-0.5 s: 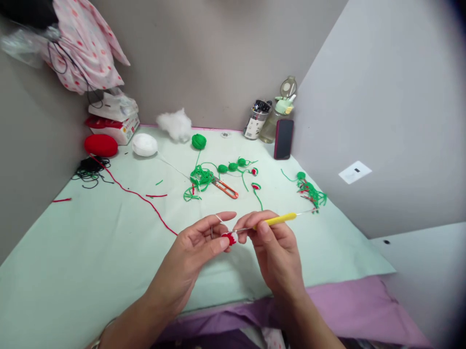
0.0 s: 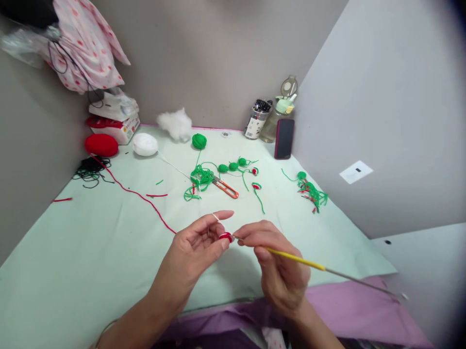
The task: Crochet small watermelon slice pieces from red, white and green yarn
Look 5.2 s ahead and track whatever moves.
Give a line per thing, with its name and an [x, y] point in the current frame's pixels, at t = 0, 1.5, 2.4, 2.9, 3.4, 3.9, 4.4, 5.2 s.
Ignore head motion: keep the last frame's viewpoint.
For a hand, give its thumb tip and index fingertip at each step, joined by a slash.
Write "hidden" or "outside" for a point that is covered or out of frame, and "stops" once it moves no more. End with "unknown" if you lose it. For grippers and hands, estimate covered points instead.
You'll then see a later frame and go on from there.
yellow-handled crochet hook: [297, 259] [279, 228] [288, 233] [292, 230] [277, 220] [252, 290] [282, 252] [278, 218]
left hand: [234, 233]/[232, 213] [234, 232]/[235, 216] [231, 229]/[230, 210] [228, 225]/[230, 212] [233, 231]/[235, 216] [235, 230]/[229, 208] [237, 229]/[234, 210] [235, 233]/[235, 216]
right hand: [255, 246]/[240, 246] [254, 228]/[242, 230] [256, 232]/[240, 235] [260, 226]/[248, 227] [263, 219]/[251, 228] [239, 251]/[222, 242] [243, 238]/[229, 234] [264, 220]/[250, 230]

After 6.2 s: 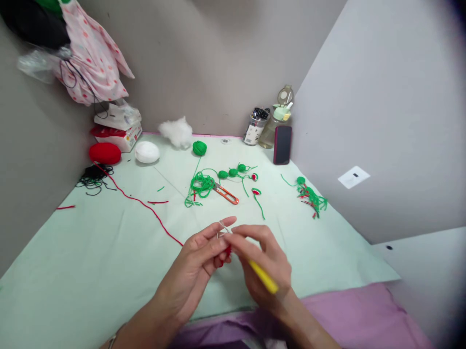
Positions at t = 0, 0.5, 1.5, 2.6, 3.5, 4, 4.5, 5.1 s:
yellow-handled crochet hook: [263, 275] [273, 238] [271, 235] [181, 222] [193, 209] [181, 207] [176, 211] [178, 212]
red and white crochet piece: [226, 250] [229, 242] [221, 234] [188, 199] [177, 203] [168, 197] [168, 198] [172, 200]
orange thread snips: [226, 194] [226, 194] [226, 194] [226, 194] [226, 194] [226, 190] [188, 203] [192, 199]
left hand: [232, 231]/[233, 218] [233, 232]/[230, 213] [231, 234]/[223, 210] [184, 192]/[191, 185] [178, 190]/[185, 185] [169, 184]/[177, 179] [169, 186]/[180, 180] [174, 189]/[185, 183]
right hand: [243, 245]/[228, 239] [245, 236]/[233, 235] [239, 229]/[230, 229] [178, 195]/[180, 197] [191, 188]/[191, 198] [234, 188]/[230, 192] [185, 194]/[183, 213] [183, 192]/[186, 211]

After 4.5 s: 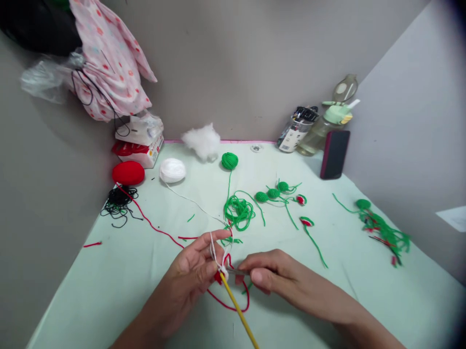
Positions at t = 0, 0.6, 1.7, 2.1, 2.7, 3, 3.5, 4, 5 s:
yellow-handled crochet hook: [239, 310] [243, 313] [379, 274] hidden [380, 255] [342, 222] [315, 211] [338, 210] [299, 306]
red and white crochet piece: [220, 275] [226, 281] [279, 274] [300, 321] [274, 253] [266, 233] [254, 228] [259, 232] [248, 226]
orange thread snips: [242, 271] [249, 269] [257, 230] stops
left hand: [221, 257]/[228, 234] [228, 263]/[235, 238] [297, 266]/[259, 195] unknown
right hand: [246, 274]/[239, 293] [245, 273]/[242, 289] [340, 256]/[311, 247] unknown

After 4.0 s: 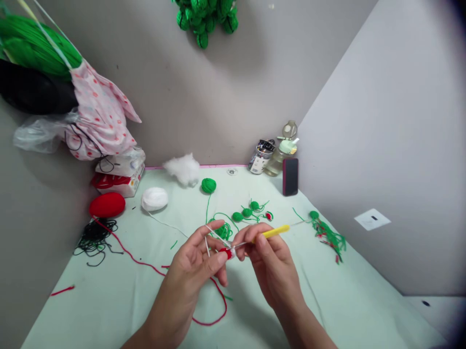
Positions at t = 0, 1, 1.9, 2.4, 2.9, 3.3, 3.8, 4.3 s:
yellow-handled crochet hook: [271, 233] [251, 303] [282, 244] [279, 252] [277, 246] [281, 264] [272, 235] [257, 304]
left hand: [231, 244]/[223, 224] [225, 242]/[211, 219] [227, 241]/[221, 225] [230, 244]/[224, 226] [230, 245]/[225, 228] [229, 243]/[229, 232] stops
right hand: [258, 233]/[247, 245] [232, 265]/[217, 253] [255, 242]/[243, 246] [254, 248]/[238, 252] [254, 245]/[239, 250] [249, 252]/[235, 249] [259, 236]/[245, 244] [240, 264]/[223, 257]

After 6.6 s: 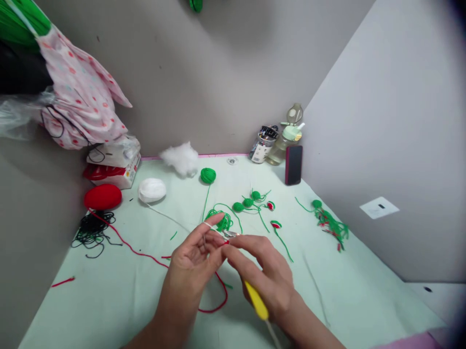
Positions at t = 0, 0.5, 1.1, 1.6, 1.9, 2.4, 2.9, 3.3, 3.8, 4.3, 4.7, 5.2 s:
yellow-handled crochet hook: [256, 300] [275, 251] [276, 231] [257, 290] [275, 249] [273, 238] [281, 245] [285, 268] [265, 276] [271, 244] [269, 226] [283, 233]
left hand: [230, 238]/[221, 217] [232, 239]/[226, 220] [233, 240]/[231, 221] [227, 236]/[227, 221] [231, 239]/[226, 217] [228, 237]/[224, 218] [226, 239]/[223, 219] [227, 236]/[227, 220] [227, 234]/[228, 222] [229, 238]/[225, 215] [229, 241]/[229, 221] [230, 237]/[228, 223]
right hand: [238, 261]/[218, 252] [241, 246]/[226, 241] [253, 231]/[240, 234] [238, 254]/[221, 248] [245, 242]/[232, 246] [249, 236]/[238, 241] [255, 242]/[238, 242] [248, 248]/[232, 244] [240, 250]/[227, 242] [243, 241]/[233, 241] [256, 225]/[246, 232] [261, 231]/[249, 232]

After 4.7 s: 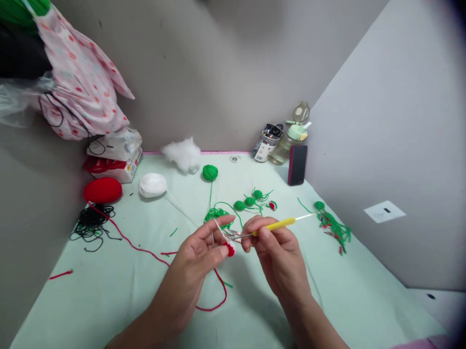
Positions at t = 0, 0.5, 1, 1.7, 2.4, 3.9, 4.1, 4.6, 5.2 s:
yellow-handled crochet hook: [276, 226] [291, 234] [295, 238] [295, 241] [293, 236] [290, 241] [293, 255] [294, 268] [291, 240]
left hand: [232, 240]/[233, 219] [234, 236]/[231, 222] [235, 235]/[226, 214] [233, 240]/[224, 212] [235, 241]/[212, 202] unknown
right hand: [262, 224]/[250, 232] [267, 231]/[255, 232] [267, 235]/[253, 238] [267, 239]/[251, 243] [271, 237]/[255, 240] [264, 237]/[252, 240] [260, 246]/[249, 244] [254, 246]/[244, 243] [266, 242]/[253, 244]

